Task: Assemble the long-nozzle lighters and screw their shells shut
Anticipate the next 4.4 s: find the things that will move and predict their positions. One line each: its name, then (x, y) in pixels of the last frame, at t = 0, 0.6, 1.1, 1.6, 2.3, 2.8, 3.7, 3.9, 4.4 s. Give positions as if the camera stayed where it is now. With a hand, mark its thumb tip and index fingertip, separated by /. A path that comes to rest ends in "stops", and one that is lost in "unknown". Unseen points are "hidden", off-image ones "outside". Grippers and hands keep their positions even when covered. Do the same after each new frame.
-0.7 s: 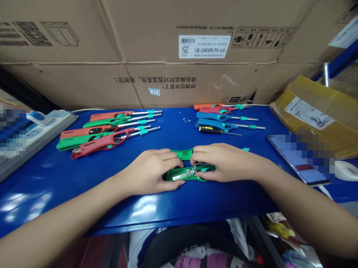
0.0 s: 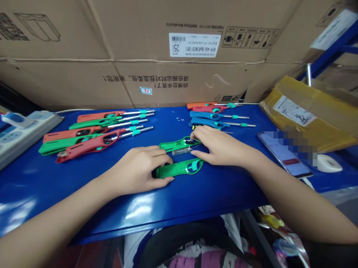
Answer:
green lighter shell half (base): (179, 144) (181, 140) (191, 128) (188, 138) (174, 169) (179, 172) stops
green lighter shell half (cover): (180, 168) (182, 166) (181, 155) (175, 151) (176, 144) (177, 144) (176, 142) (172, 137) (175, 140)
metal nozzle with wires and igniter: (197, 150) (207, 148) (207, 148) (207, 148) (207, 148) (212, 132) (206, 119) (202, 127) (198, 139)
clear gas tank: (181, 151) (176, 148) (176, 148) (176, 148) (176, 148) (176, 148) hidden hidden (172, 166)
teal plastic trigger: (192, 166) (195, 165) (193, 155) hidden hidden (188, 140) (186, 140) (185, 141) (183, 143)
left hand: (172, 178)/(172, 167) (172, 172)/(174, 164) (172, 162)/(172, 154) (169, 155)/(167, 149) (168, 154)/(169, 145) (167, 149)/(172, 137) (175, 158)/(181, 139) (180, 163)/(185, 151) (178, 161)/(179, 160)
right hand: (193, 152)/(193, 144) (191, 151)/(190, 142) (203, 124)/(196, 126) (200, 139)/(193, 132) (189, 157)/(191, 161) (204, 141)/(198, 139) (191, 136)/(198, 137) (188, 144)/(196, 145) (188, 154)/(189, 161)

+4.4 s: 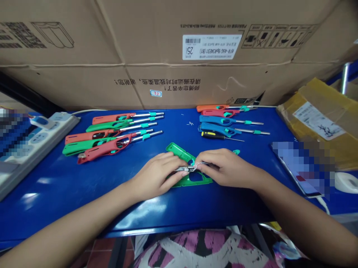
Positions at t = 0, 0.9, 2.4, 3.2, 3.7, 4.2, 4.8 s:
metal nozzle with wires and igniter: (210, 162) (217, 168) (223, 159) (218, 167) (219, 167) (221, 170) (225, 171)
clear gas tank: (179, 170) (174, 163) hidden hidden (173, 166) (175, 165) (175, 162)
left hand: (187, 174)/(188, 171) (178, 169)/(181, 163) (185, 196)/(188, 186) (187, 190)/(188, 175) (178, 170)/(181, 166) (181, 169)/(181, 164) (181, 166)/(180, 161)
right hand: (197, 167)/(198, 173) (207, 165)/(206, 162) (234, 156)/(225, 150) (209, 162)/(213, 160) (213, 169)/(216, 163) (207, 162)/(207, 159) (199, 164)/(198, 161)

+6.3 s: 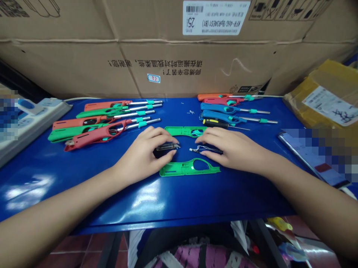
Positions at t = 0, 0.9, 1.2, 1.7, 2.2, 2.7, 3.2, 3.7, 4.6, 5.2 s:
green lighter shell half (base): (189, 168) (189, 168) (189, 168) (189, 166) (184, 156) stops
metal nozzle with wires and igniter: (217, 150) (211, 152) (214, 148) (216, 150) (216, 144) (212, 147) (209, 150) (216, 150) (216, 153) (216, 158)
left hand: (175, 150)/(178, 145) (183, 158)/(189, 151) (177, 152)/(184, 145) (181, 172)/(185, 147) (179, 160)/(180, 147) (179, 150)/(180, 149) (176, 146)/(177, 144) (184, 163)/(184, 155) (181, 159)/(185, 155) (180, 152)/(181, 148)
right hand: (203, 152)/(199, 145) (205, 159)/(201, 151) (219, 154)/(223, 153) (219, 156)/(225, 152) (219, 150)/(223, 148) (216, 154)/(218, 153) (214, 157)/(210, 155) (222, 155)/(218, 153) (222, 152)/(219, 158) (225, 159)/(221, 162)

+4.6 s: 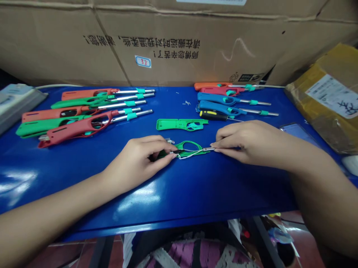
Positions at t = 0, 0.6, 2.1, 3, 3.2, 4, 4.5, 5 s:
green lighter shell half (base): (179, 151) (179, 153) (177, 157) (174, 157) stops
metal nozzle with wires and igniter: (214, 149) (214, 155) (210, 154) (206, 155) stops
left hand: (175, 155)/(179, 152) (174, 148)/(175, 144) (173, 154)/(177, 149) (174, 155)/(176, 151) stops
right hand: (220, 148)/(216, 153) (224, 155)/(218, 159) (218, 155)/(208, 159) (198, 158)/(197, 158) (198, 157)/(197, 158) (205, 156)/(198, 159) (201, 156)/(196, 158) (193, 159)/(192, 159)

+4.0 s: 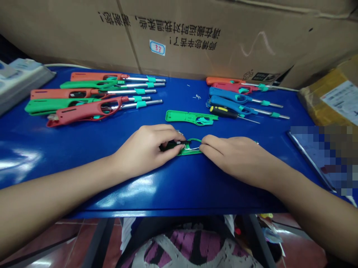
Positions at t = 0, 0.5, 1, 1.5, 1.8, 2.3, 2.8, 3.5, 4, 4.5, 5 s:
metal nozzle with wires and igniter: (218, 147) (218, 149) (217, 150) (217, 150) (217, 150) (218, 149) (218, 150) (222, 147) (224, 147) (227, 147) (229, 151)
left hand: (182, 146)/(187, 142) (183, 147)/(187, 143) (183, 147)/(187, 145) (183, 149)/(186, 146) (182, 149)/(186, 146) (182, 148)/(185, 145) (183, 149)/(188, 145) (183, 147)/(188, 146) (182, 151)/(189, 145) (186, 153)/(193, 142) (185, 159)/(197, 146)
right hand: (214, 151)/(206, 153) (209, 151)/(204, 153) (202, 153)/(200, 152) (201, 153)/(199, 154) (206, 162)/(205, 165) (223, 148)/(223, 146) (214, 149)/(220, 153) (207, 148)/(198, 143) (198, 146)/(194, 146) (202, 142)/(201, 145) (211, 145)/(208, 149)

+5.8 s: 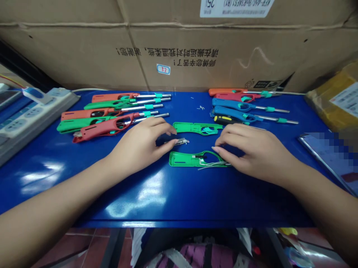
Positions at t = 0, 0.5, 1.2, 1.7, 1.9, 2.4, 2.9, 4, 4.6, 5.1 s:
teal plastic trigger: (208, 130) (210, 129) (198, 151) (203, 151) (203, 144) (209, 146) (208, 154) (210, 155) (209, 150) (207, 151)
left hand: (178, 141)/(175, 136) (180, 144)/(184, 137) (199, 160)/(196, 158) (200, 157)/(204, 148) (207, 152)/(200, 150) (209, 154)/(206, 146) (201, 165)/(204, 153) (199, 167)/(205, 164) stops
right hand: (218, 147)/(217, 148) (220, 132)/(219, 135) (207, 163)/(208, 164) (210, 151)/(212, 160) (223, 152)/(222, 141) (220, 147)/(216, 148) (221, 150)/(216, 155) (226, 156)/(226, 162) (220, 154)/(221, 158) (214, 154)/(217, 159)

